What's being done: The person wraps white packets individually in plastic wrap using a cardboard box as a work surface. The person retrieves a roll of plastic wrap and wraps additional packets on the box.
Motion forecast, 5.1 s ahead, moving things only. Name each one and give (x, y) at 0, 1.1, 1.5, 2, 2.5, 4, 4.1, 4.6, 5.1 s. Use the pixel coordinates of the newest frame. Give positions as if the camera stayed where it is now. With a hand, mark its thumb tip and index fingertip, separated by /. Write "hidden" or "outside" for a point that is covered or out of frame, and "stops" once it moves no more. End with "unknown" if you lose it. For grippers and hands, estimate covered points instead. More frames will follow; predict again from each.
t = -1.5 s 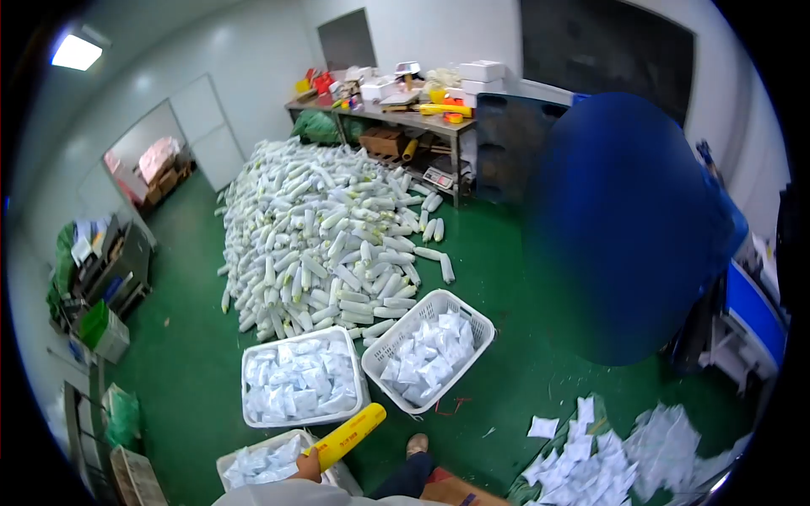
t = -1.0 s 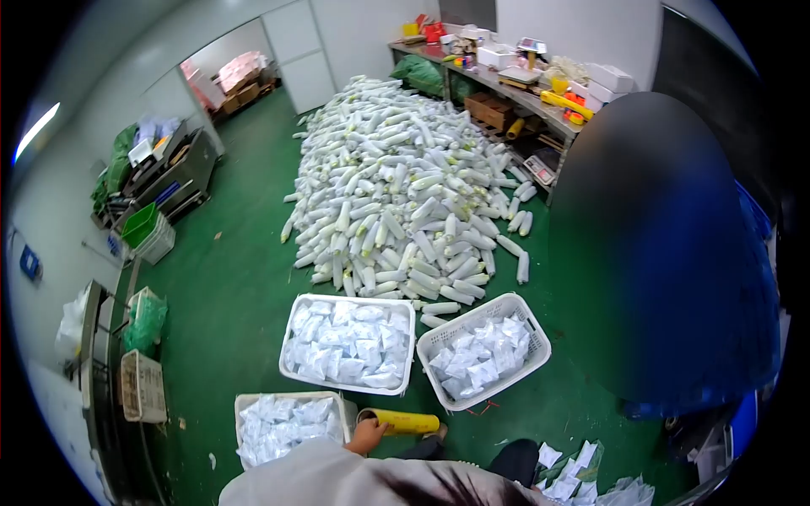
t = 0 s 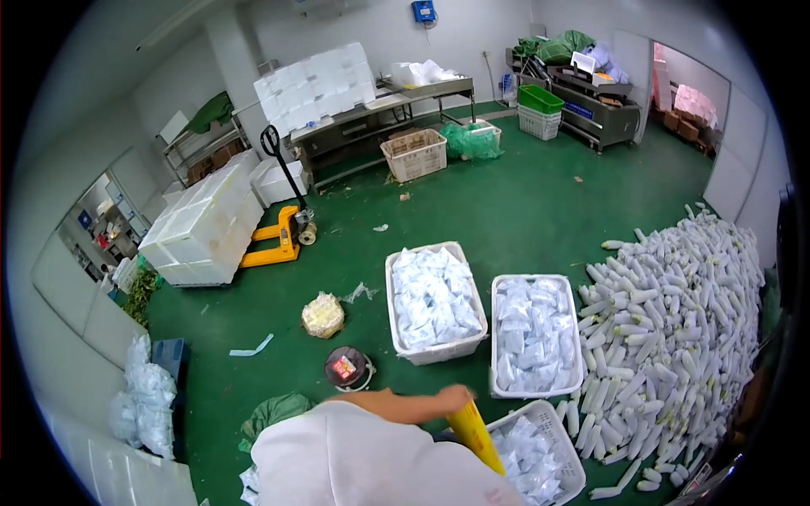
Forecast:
used-up yellow wrap tube: (475, 435) (559, 143) (663, 260) hidden hidden hidden hidden hidden hidden
left hand: (474, 395)/(468, 400) (521, 486)/(526, 485) outside outside (674, 505)/(671, 505) unknown
right hand: (525, 429)/(534, 422) outside/(582, 502) unknown

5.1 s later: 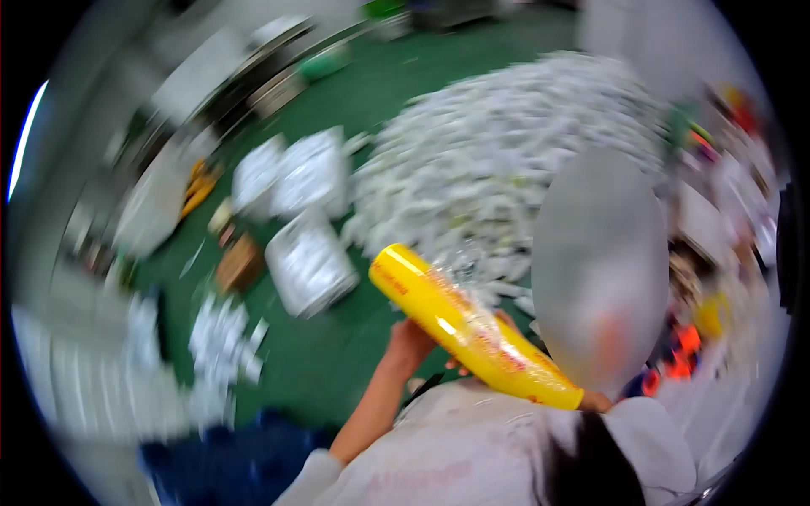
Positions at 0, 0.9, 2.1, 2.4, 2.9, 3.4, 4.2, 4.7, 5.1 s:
yellow roll of plastic wrap: (471, 336) (222, 340) (149, 282) (168, 261) (172, 247) (179, 249) (203, 261) (238, 284) (242, 285)
left hand: (400, 316)/(434, 302) (212, 343)/(206, 345) (138, 274)/(147, 268) (170, 259)/(180, 260) (181, 249)/(192, 261) (189, 242)/(200, 251) (209, 247)/(216, 257) (247, 274)/(244, 286) (243, 279)/(248, 282)
right hand: (499, 304)/(451, 337) (240, 267)/(240, 276) (172, 231)/(172, 236) (169, 204)/(170, 208) (155, 221)/(154, 224) (151, 242)/(151, 242) (174, 261)/(176, 259) (213, 265)/(216, 263) (218, 268)/(222, 266)

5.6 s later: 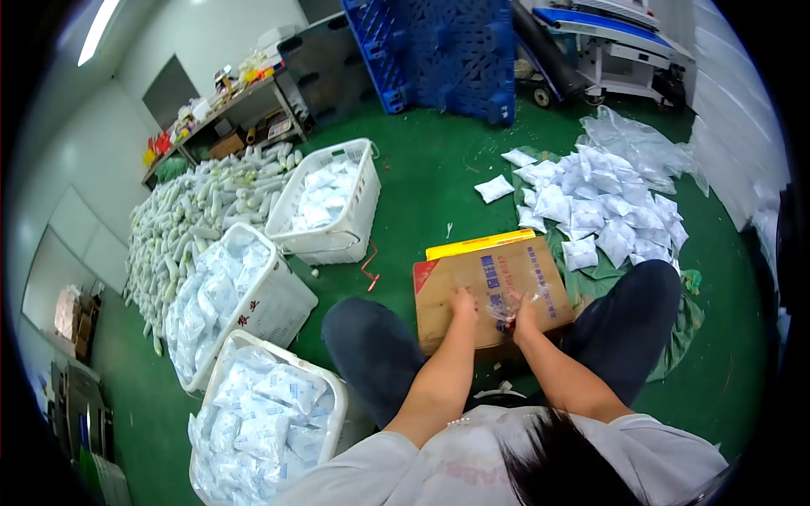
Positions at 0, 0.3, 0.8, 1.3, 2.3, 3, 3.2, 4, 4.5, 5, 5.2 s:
white packet: (640, 289) (640, 289) (640, 289) (640, 289) (640, 289) (640, 289) (640, 289) (626, 292) (471, 280) stops
left hand: (463, 284)/(469, 286) (437, 299)/(441, 301) (456, 309)/(463, 311) (447, 290)/(451, 291) (405, 296)/(411, 296) (429, 330)/(434, 325) (437, 341)/(443, 334) (439, 335)/(435, 337) (434, 333)/(429, 342) (426, 339)/(423, 346) (423, 339)/(426, 349)
right hand: (527, 292)/(509, 293) (542, 296)/(527, 302) (529, 296)/(512, 301) (532, 299)/(517, 303) (567, 289)/(561, 292) (555, 298)/(557, 296) (554, 327)/(556, 324) (627, 293)/(631, 294) (493, 296)/(474, 274) (528, 327)/(532, 335) (535, 337)/(539, 342)

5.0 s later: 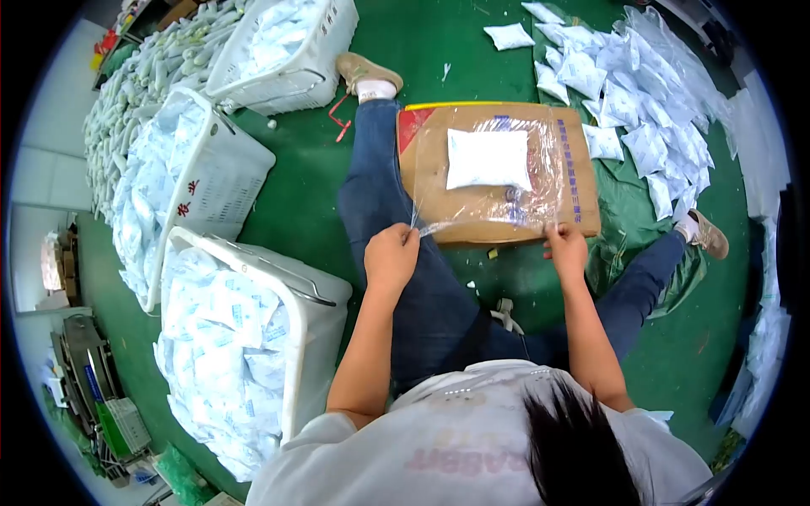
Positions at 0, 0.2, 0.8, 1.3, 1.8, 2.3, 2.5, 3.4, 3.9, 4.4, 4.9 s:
white packet: (487, 159) (492, 157) (510, 150) (502, 150) (516, 148) (510, 156) (512, 155) (629, 271) (557, 222) (554, 177) outside
left hand: (414, 231)/(409, 238) (410, 231)/(413, 243) (416, 183)/(433, 191) (493, 129)/(492, 134) (503, 148)/(481, 120) (490, 144)/(481, 149) (508, 137)/(508, 108) (508, 147)/(506, 124) (528, 200)/(524, 205) (535, 184)/(536, 177) outside
right hand: (548, 228)/(550, 237) (556, 245)/(560, 253) (587, 170)/(589, 177) (507, 174)/(504, 139) (540, 169)/(514, 159) (526, 165)/(506, 133) (528, 170)/(512, 148) (625, 276)/(611, 273) (655, 196)/(665, 170) (560, 218)/(554, 202) (630, 211)/(631, 203)

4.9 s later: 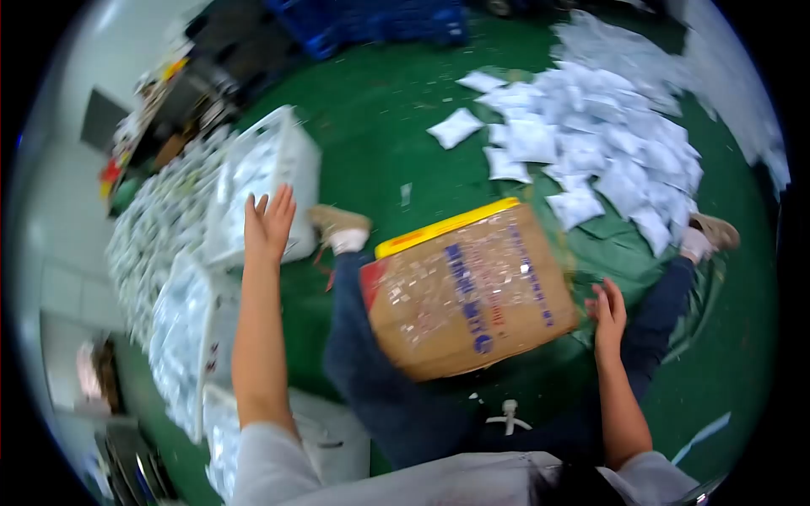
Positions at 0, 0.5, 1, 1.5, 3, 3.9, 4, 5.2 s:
white packet: (575, 206) (572, 205) (586, 215) (447, 263) (468, 331) (464, 307) (459, 298) (531, 438)
left hand: (254, 195)/(273, 187) (405, 344)/(399, 336) (412, 339)/(410, 332) (412, 334)/(411, 328) (471, 299)/(470, 298) (428, 281)/(430, 281) (432, 266)/(436, 274) (476, 306)/(495, 284)
right hand: (603, 293)/(604, 280) (572, 202)/(558, 188) (586, 228)/(593, 204) (466, 295)/(453, 257) (484, 363)/(460, 341) (506, 249)/(502, 234) (494, 303)/(476, 285) (553, 452)/(524, 435)

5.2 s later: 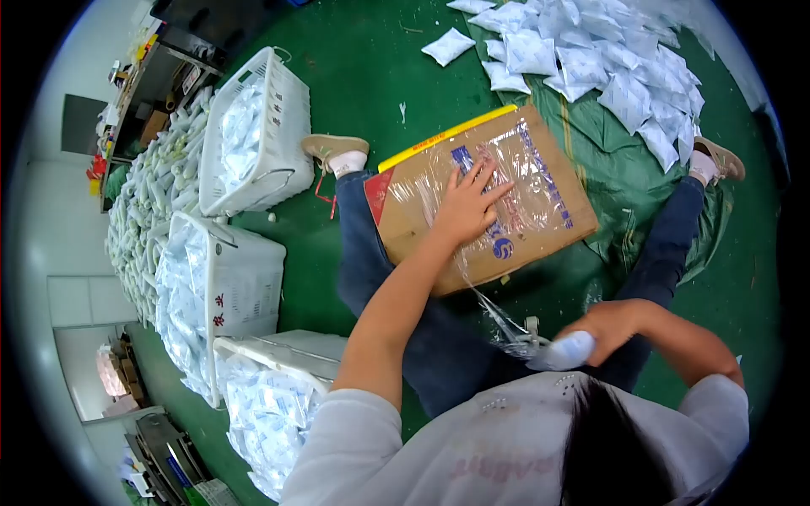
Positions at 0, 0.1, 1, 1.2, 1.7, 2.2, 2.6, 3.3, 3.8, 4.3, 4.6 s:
white packet: (564, 352) (601, 363) (544, 255) (545, 228) (219, 142) hidden hidden hidden hidden hidden hidden
white packet: (659, 145) (659, 145) (659, 145) (659, 145) (657, 140) (649, 171) (493, 151) (464, 177) (504, 227) (499, 219) (480, 213)
left hand: (492, 207)/(510, 182) (493, 209)/(511, 183) (518, 243)/(513, 240) (524, 258)/(522, 228) (213, 150)/(216, 145) (458, 268)/(459, 243) (447, 261)/(450, 253) (422, 263)/(424, 253) (494, 210)/(490, 207) (496, 176)/(489, 170) (435, 161)/(434, 152)
right hand: (591, 365)/(558, 347) (625, 384)/(593, 362) (581, 243)/(564, 226) (578, 235)/(558, 221) (653, 161)/(670, 144) (651, 175)/(653, 163) (522, 186)/(503, 130) (547, 208)/(548, 205) (525, 194)/(526, 187) (530, 232)/(510, 218) (508, 226)/(476, 201)

